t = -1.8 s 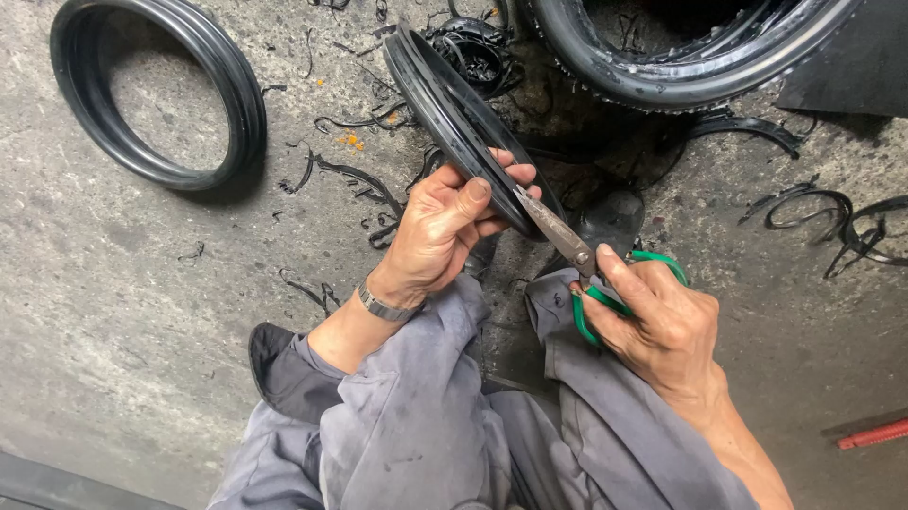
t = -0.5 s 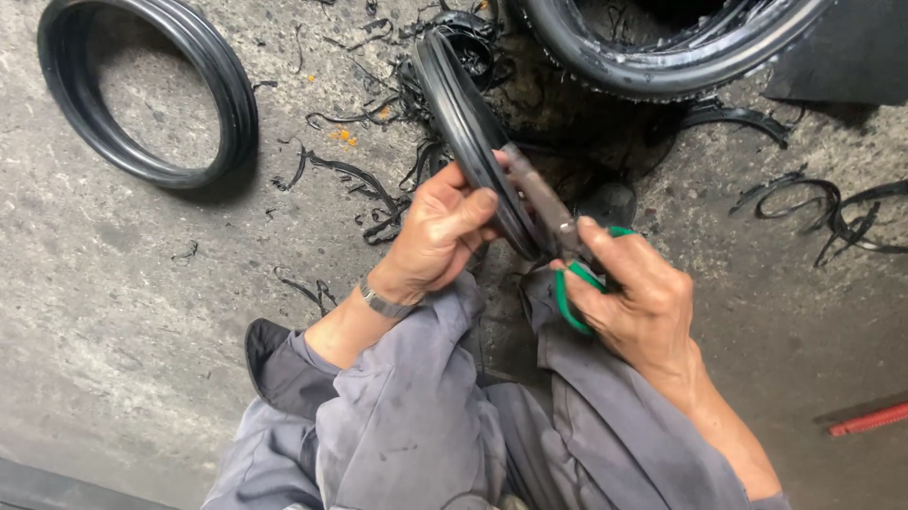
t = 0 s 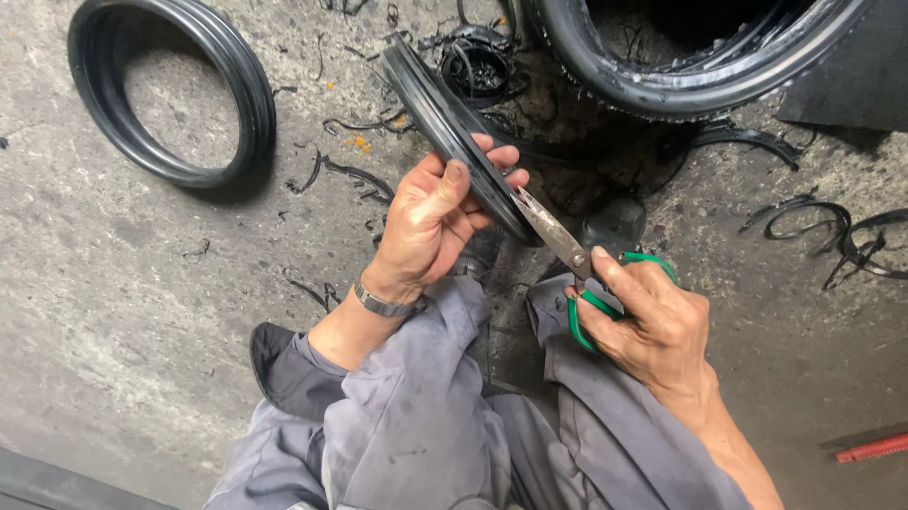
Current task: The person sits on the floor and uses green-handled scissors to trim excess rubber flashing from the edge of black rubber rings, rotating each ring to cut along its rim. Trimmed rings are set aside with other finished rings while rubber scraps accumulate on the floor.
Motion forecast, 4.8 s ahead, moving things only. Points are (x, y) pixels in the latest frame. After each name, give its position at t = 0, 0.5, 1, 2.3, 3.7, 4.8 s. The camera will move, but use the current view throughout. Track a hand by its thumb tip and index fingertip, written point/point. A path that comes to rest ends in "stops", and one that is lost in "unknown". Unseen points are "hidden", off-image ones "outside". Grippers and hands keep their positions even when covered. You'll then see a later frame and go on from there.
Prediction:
green-handled scissors: (586, 266) (578, 262) (575, 257) (592, 269) (578, 249) (586, 263)
black rubber ring: (460, 142) (466, 148) (476, 154) (471, 154) (493, 170) (471, 129)
left hand: (452, 165)/(484, 142) (476, 186)/(502, 162) (502, 206)/(520, 181) (459, 163)/(485, 145) (523, 232)/(538, 215) (489, 193)/(509, 163)

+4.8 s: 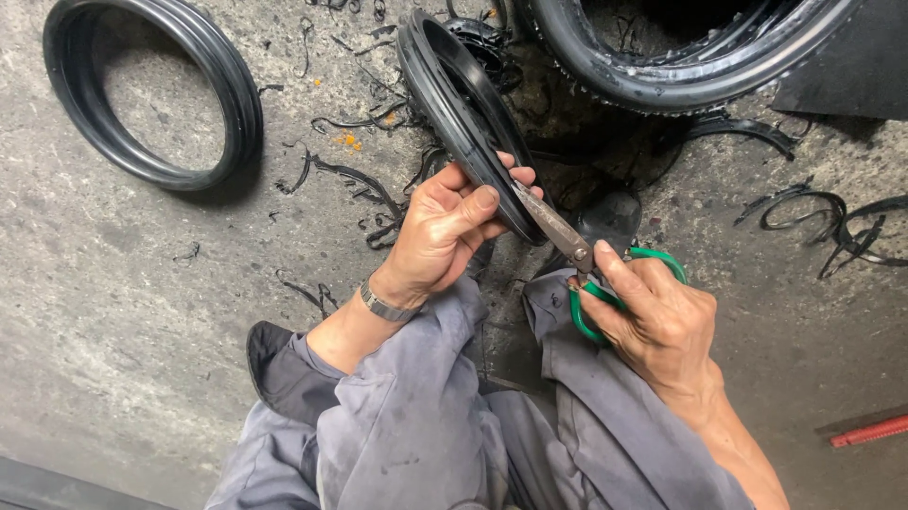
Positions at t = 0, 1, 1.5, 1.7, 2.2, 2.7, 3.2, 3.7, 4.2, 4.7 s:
green-handled scissors: (586, 261) (580, 254) (613, 237) (602, 250) (590, 260) (585, 258) (582, 258) (593, 241) (592, 265) (587, 263)
black rubber ring: (467, 126) (473, 134) (486, 130) (476, 131) (462, 131) (470, 138) (477, 147) (495, 162) (480, 157) (489, 164)
left hand: (486, 191)/(506, 161) (513, 212)/(529, 182) (472, 178)/(489, 142) (453, 173)/(475, 119) (479, 177)/(497, 144) (493, 196)/(511, 164) (514, 221)/(529, 191) (499, 196)/(517, 168) (472, 174)/(498, 152) (515, 216)/(531, 198)
right hand: (581, 292)/(599, 246) (569, 287)/(594, 241) (591, 264)/(625, 218) (590, 283)/(620, 238) (580, 291)/(602, 249) (580, 291)/(600, 246) (576, 291)/(597, 244) (587, 275)/(606, 232) (581, 298)/(607, 253) (581, 298)/(600, 251)

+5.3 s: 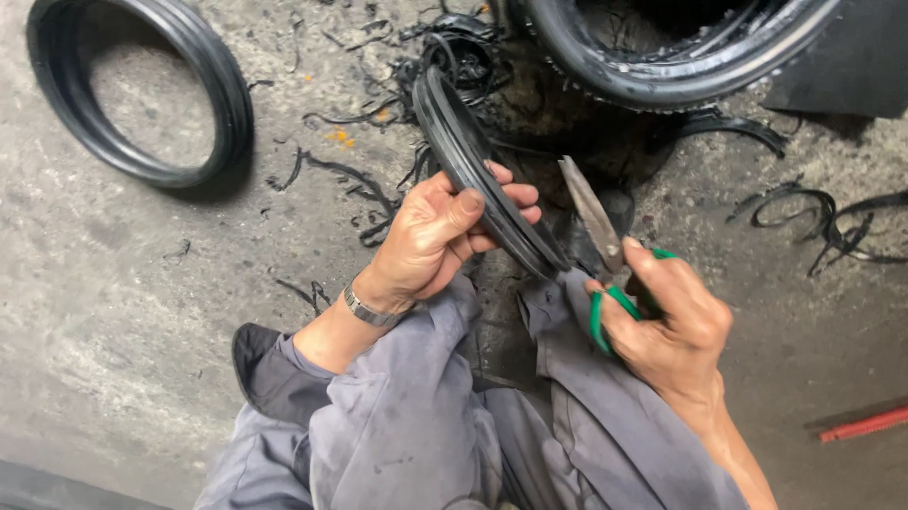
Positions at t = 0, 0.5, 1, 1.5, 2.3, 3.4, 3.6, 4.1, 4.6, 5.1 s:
green-handled scissors: (613, 256) (587, 272) (584, 264) (603, 256) (583, 267) (610, 253) (592, 267) (589, 262) (583, 262) (581, 254)
black rubber ring: (488, 170) (463, 151) (478, 158) (482, 155) (462, 143) (485, 148) (464, 131) (459, 127) (462, 132) (480, 142)
left hand: (472, 195)/(502, 172) (479, 192)/(503, 170) (518, 223)/(538, 209) (468, 191)/(506, 164) (473, 195)/(503, 170) (485, 203)/(504, 171) (479, 188)/(498, 153) (469, 175)/(487, 143) (478, 187)/(498, 160) (512, 220)/(527, 199)
right hand: (597, 284)/(631, 243) (579, 305)/(601, 259) (579, 300)/(597, 252) (591, 286)/(620, 242) (575, 302)/(597, 254) (593, 281)/(630, 241) (583, 297)/(607, 254) (582, 294)/(605, 251) (575, 294)/(597, 249) (574, 285)/(594, 240)

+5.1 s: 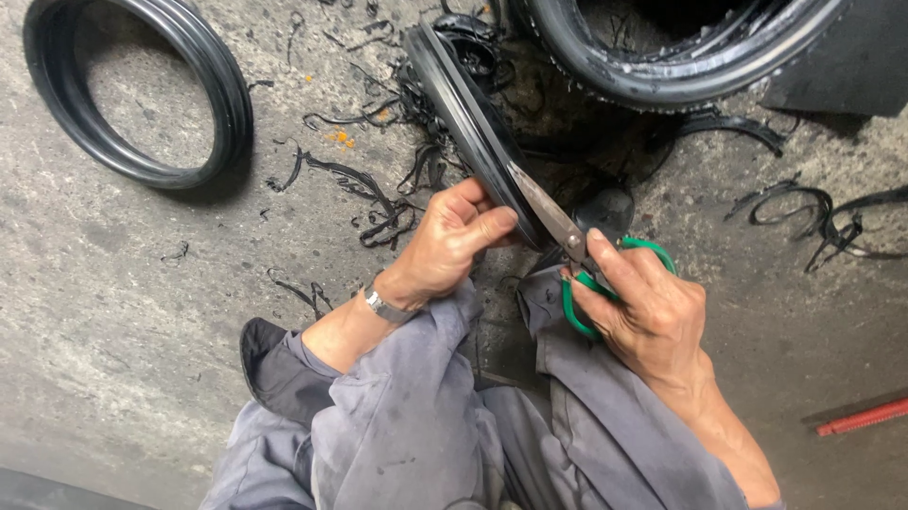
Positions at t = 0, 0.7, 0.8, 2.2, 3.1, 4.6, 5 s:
green-handled scissors: (579, 248) (579, 252) (577, 246) (579, 239) (730, 307) (580, 276) (560, 250)
black rubber ring: (477, 137) (468, 132) (474, 135) (481, 181) (531, 306) (508, 204) (494, 128)
left hand: (510, 215)/(525, 194) (500, 203)/(516, 175) (506, 207)/(523, 182) (447, 178)/(472, 158) (362, 168)/(472, 187) (502, 148)/(482, 138) (386, 165)/(361, 153)
right hand: (573, 280)/(593, 233) (570, 283)/(593, 236) (563, 278)/(591, 232) (555, 286)/(592, 206) (719, 368)/(646, 304) (574, 273)/(577, 212) (573, 257)/(552, 196)

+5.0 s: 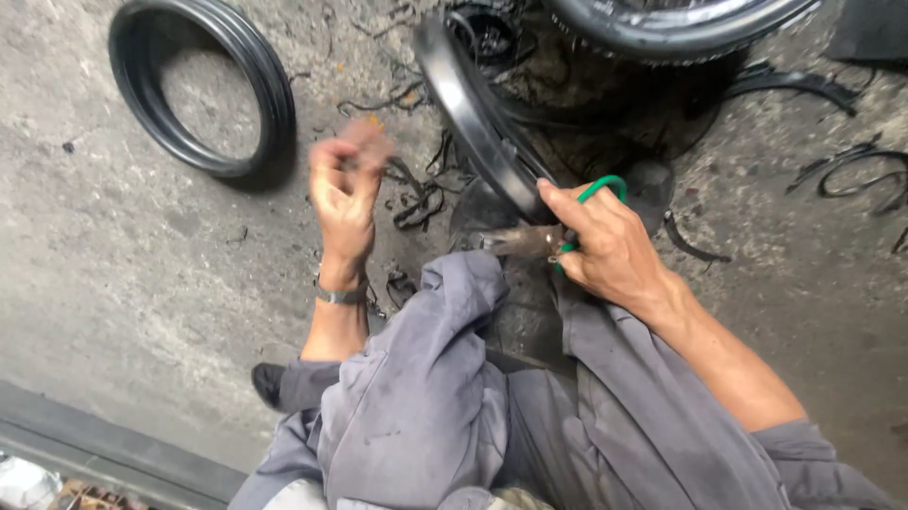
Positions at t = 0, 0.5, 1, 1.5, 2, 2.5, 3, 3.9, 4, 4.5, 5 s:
green-handled scissors: (553, 239) (575, 226) (545, 235) (535, 244) (539, 248) (540, 246) (534, 243) (527, 235) (524, 230) (557, 238) (556, 257)
black rubber ring: (482, 120) (438, 141) (440, 140) (448, 149) (449, 150) (454, 154) (455, 155) (466, 156) (465, 153) (462, 162) (472, 166)
left hand: (378, 162)/(359, 151) (385, 166)/(412, 136) (414, 187)/(428, 151) (426, 203)/(436, 168) (433, 207)/(443, 171) (446, 213)/(455, 177) (456, 217)/(464, 177) (486, 229)/(493, 190) (488, 234)/(494, 193) (456, 225)/(440, 157) (423, 200)/(452, 179)
right hand: (571, 246)/(541, 185) (563, 272)/(569, 193) (558, 273)/(554, 225) (546, 277)/(542, 220) (548, 282)/(545, 225) (550, 280)/(545, 225) (543, 281)/(541, 225) (531, 267)/(533, 217) (527, 263)/(530, 213) (554, 267)/(566, 213) (563, 286)/(565, 233)

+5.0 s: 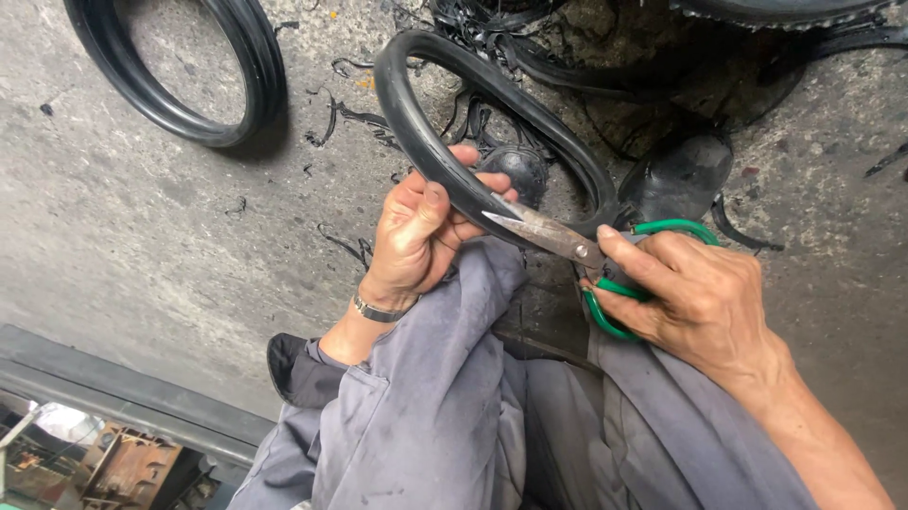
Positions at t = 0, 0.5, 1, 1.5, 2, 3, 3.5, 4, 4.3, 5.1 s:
black rubber ring: (494, 139) (505, 139) (507, 138) (516, 143) (517, 156) (526, 153) (542, 158) (503, 173) (477, 139) (488, 131)
left hand: (433, 183)/(470, 153) (455, 192)/(485, 156) (472, 200)/(496, 162) (502, 220)/(522, 183) (446, 187)/(479, 149) (471, 204)/(489, 165) (513, 220)/(526, 180) (413, 197)/(470, 158) (433, 194)/(462, 146) (459, 200)/(484, 157)
right hand: (598, 287)/(606, 229) (602, 288)/(606, 233) (603, 291)/(607, 232) (586, 286)/(593, 223) (608, 292)/(620, 235) (601, 297)/(605, 237) (589, 290)/(598, 229) (577, 284)/(603, 223) (597, 286)/(609, 231) (597, 296)/(604, 230)

